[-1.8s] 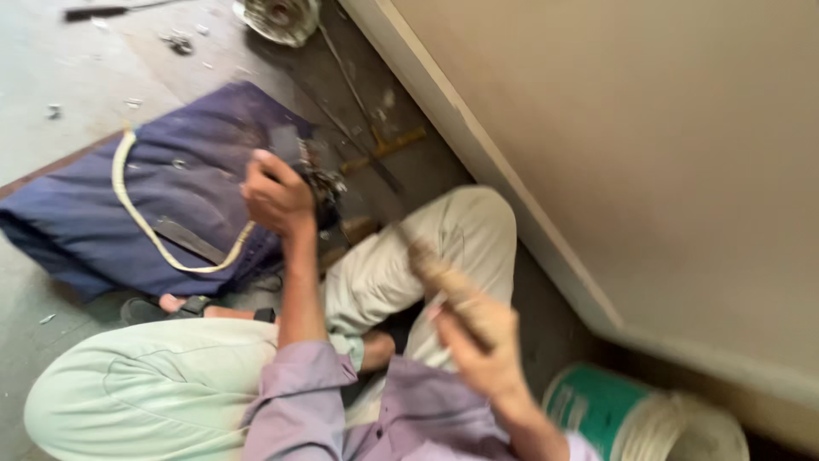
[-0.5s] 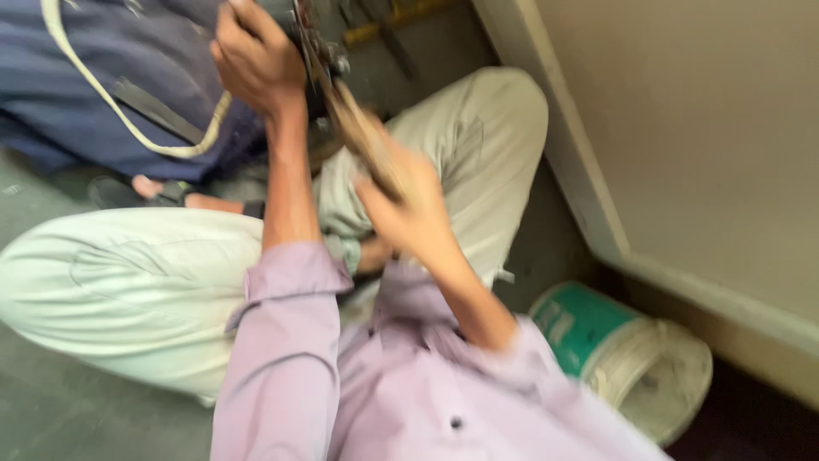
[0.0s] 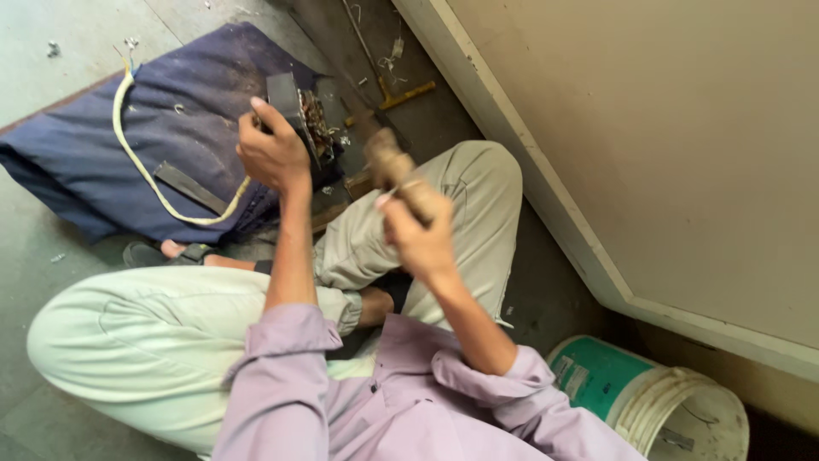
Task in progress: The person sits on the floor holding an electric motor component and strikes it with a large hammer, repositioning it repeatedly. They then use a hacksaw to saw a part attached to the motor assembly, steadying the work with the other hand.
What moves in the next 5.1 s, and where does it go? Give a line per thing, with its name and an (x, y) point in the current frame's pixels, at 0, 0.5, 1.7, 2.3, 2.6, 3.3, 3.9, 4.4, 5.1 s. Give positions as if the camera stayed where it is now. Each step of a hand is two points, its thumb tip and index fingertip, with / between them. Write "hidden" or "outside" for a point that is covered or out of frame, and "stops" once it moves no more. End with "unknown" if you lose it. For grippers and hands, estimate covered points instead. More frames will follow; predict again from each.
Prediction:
hand saw with wooden handle: (358, 109) (307, 106) (309, 129) (321, 161) (332, 171) (332, 141) (341, 149) (399, 113) (370, 124)
square motor stator with copper windings and white cable: (297, 122) (297, 138) (286, 139) (289, 140) (295, 141) (302, 131) (302, 139) (291, 143) (279, 183)
left hand: (259, 98)/(267, 116) (267, 104)/(269, 119) (242, 87)/(255, 129) (248, 100)/(256, 133) (254, 106)/(261, 134) (258, 91)/(263, 119) (263, 95)/(273, 119) (247, 117)/(254, 133) (236, 199)/(255, 197)
right hand: (381, 197)/(386, 201) (329, 176)/(322, 133) (330, 210)/(335, 166) (337, 216)/(332, 208) (344, 227)/(343, 205) (357, 205)/(353, 176) (370, 215)/(372, 223) (429, 193)/(423, 155) (398, 190)/(397, 149)

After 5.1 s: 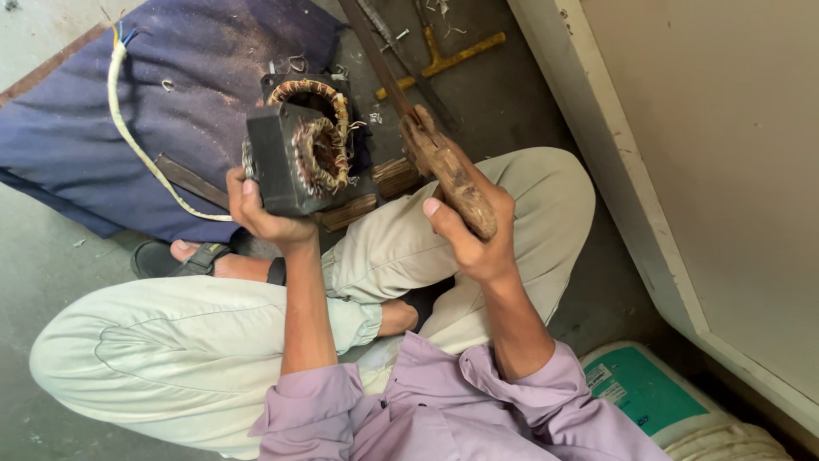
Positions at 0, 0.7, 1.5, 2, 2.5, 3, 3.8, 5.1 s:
hand saw with wooden handle: (403, 109) (409, 105) (423, 114) (394, 163) (341, 146) (326, 95) (246, 136) (305, 52)
square motor stator with copper windings and white cable: (294, 159) (264, 157) (266, 134) (278, 136) (297, 116) (284, 73) (202, 114) (281, 53)
left hand: (244, 183)/(268, 176) (206, 182)/(225, 147) (200, 171)/(224, 138) (196, 156)/(211, 118) (240, 91)/(259, 126) (242, 38)/(240, 93) (195, 103)/(181, 88) outside
right hand: (432, 206)/(438, 142) (431, 195)/(435, 135) (437, 189)/(444, 137) (417, 229)/(418, 163) (366, 205)/(366, 146) (359, 164)/(351, 121) (315, 232)/(304, 168) (353, 117)/(358, 131)

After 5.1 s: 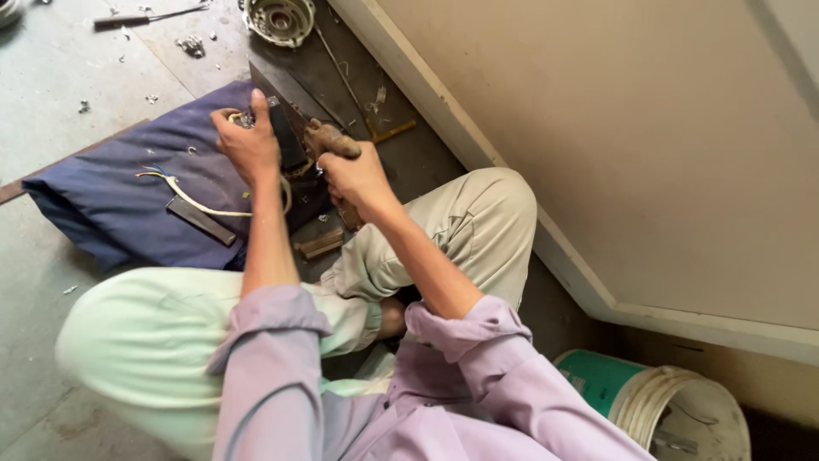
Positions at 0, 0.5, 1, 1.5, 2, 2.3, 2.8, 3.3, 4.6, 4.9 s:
hand saw with wooden handle: (297, 122) (292, 109) (340, 169) (305, 172) (302, 183) (313, 168) (308, 194) (330, 209) (358, 212) (351, 221)
square motor stator with copper windings and white cable: (276, 132) (278, 122) (267, 111) (279, 163) (263, 162) (257, 145) (256, 151) (239, 150) hidden (262, 142)
left hand: (260, 74)/(234, 101) (249, 58)/(228, 87) (231, 39)/(208, 68) (251, 122)/(233, 135) (237, 107)/(224, 130) (218, 93)/(208, 116) (213, 94)/(204, 116) (203, 100)/(194, 125) unknown
right hand: (326, 163)/(330, 171) (319, 146)/(324, 157) (389, 248)/(378, 210) (319, 236)/(328, 195) (320, 249)/(327, 206) (334, 255)/(343, 206) (334, 275)/(341, 215) (382, 321)/(385, 260) (395, 285)/(395, 241) (410, 323)/(412, 279)

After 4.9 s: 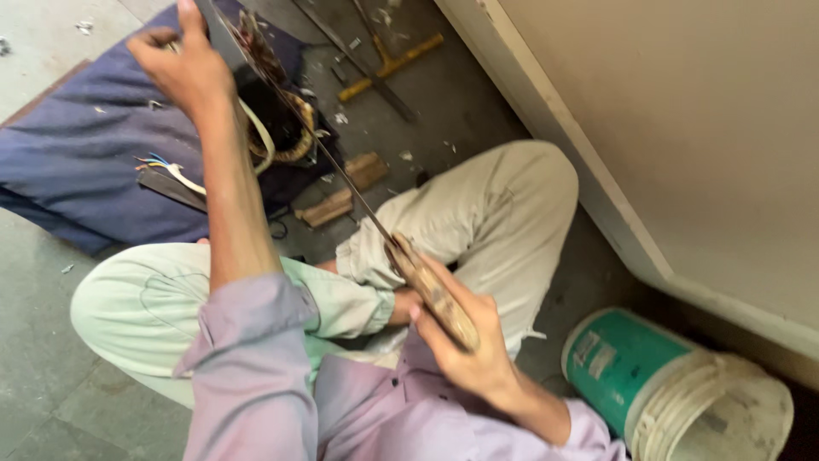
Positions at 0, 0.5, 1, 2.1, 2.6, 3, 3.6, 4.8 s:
hand saw with wooden handle: (352, 190) (404, 210) (279, 99) (381, 241) (341, 178) (313, 145) (299, 155) (290, 132)
square motor stator with copper windings and white cable: (241, 67) (253, 80) (242, 83) hidden (239, 113) (268, 122) (254, 112) (250, 109)
left hand: outside/(166, 31) (198, 29)/(182, 55) (198, 38)/(188, 66) unknown
right hand: (424, 313)/(427, 260) (499, 340)/(488, 280) (327, 187)/(332, 132) (427, 331)/(421, 272) (406, 281)/(411, 235) (348, 224)/(352, 171) (345, 248)/(347, 194) (325, 227)/(329, 165)

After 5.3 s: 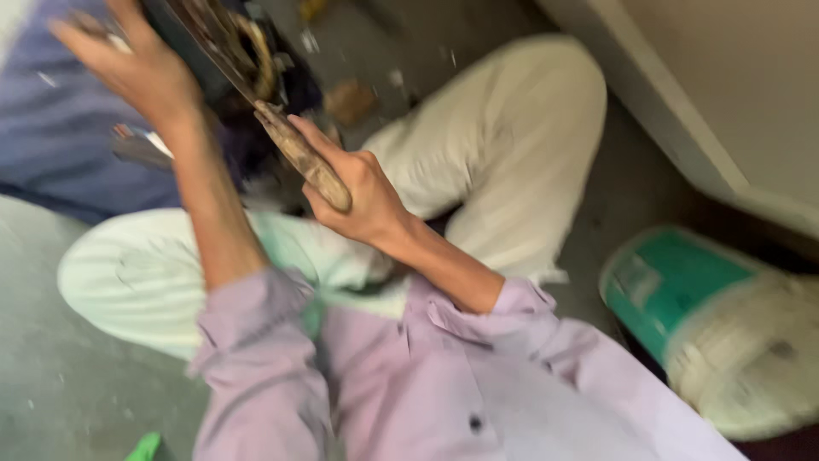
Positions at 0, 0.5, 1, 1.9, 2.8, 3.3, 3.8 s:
hand saw with wooden handle: (243, 92) (247, 93) (256, 108) (306, 108) (278, 73) (239, 68) (362, 144)
square motor stator with copper windings and white cable: (192, 38) (195, 34) (206, 56) (197, 14) (205, 60) (210, 53) hidden
left hand: (116, 11)/(130, 51) outside/(112, 29) (143, 22)/(150, 62) outside (126, 19)/(146, 59) (135, 4)/(141, 41) unknown
right hand: (318, 194)/(305, 122) (308, 190)/(295, 111) (322, 197)/(305, 127) (383, 213)/(377, 151) (342, 176)/(332, 107) (275, 142)/(267, 72) (449, 261)/(429, 210)

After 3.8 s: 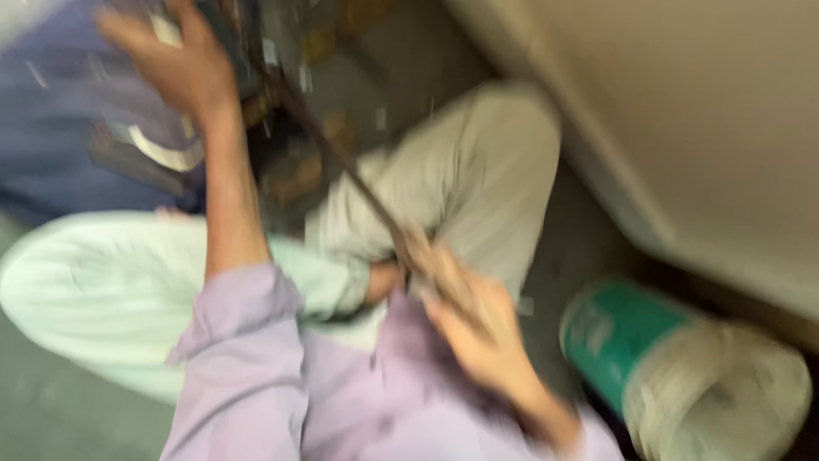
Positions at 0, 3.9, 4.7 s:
hand saw with wooden handle: (352, 173) (358, 113) (328, 80)
right hand: (426, 290)/(410, 239) (397, 211)/(400, 145) (340, 124)/(343, 57)

